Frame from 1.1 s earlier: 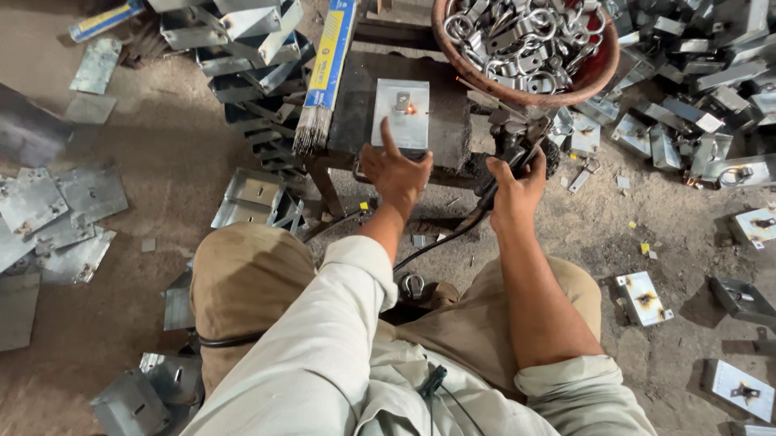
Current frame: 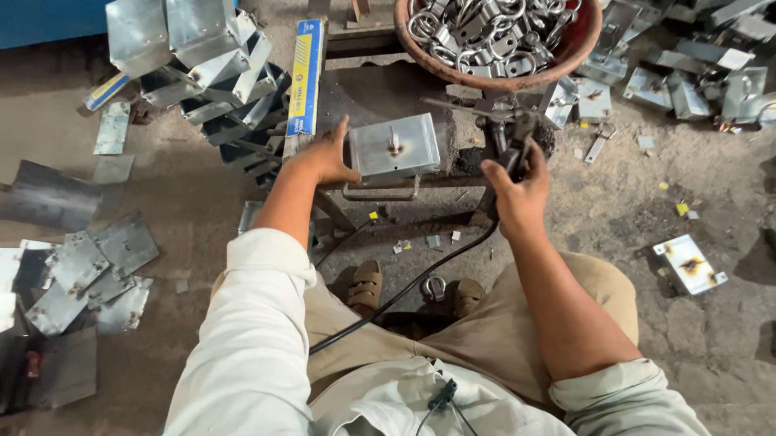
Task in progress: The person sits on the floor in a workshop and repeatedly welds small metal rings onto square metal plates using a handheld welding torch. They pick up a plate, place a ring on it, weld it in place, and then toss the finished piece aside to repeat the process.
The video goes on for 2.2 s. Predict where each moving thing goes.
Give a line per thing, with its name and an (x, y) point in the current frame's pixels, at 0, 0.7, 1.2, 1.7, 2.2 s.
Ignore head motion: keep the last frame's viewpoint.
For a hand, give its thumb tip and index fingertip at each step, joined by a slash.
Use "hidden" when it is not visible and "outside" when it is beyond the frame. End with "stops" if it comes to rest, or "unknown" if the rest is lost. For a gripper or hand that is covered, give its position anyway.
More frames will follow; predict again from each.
rectangular metal plate with small loop: (394, 147) (398, 133) stops
black welding torch with electrode and cable: (513, 150) (479, 160) stops
right hand: (488, 166)/(513, 143) (454, 179)/(484, 150) (457, 178)/(472, 158) stops

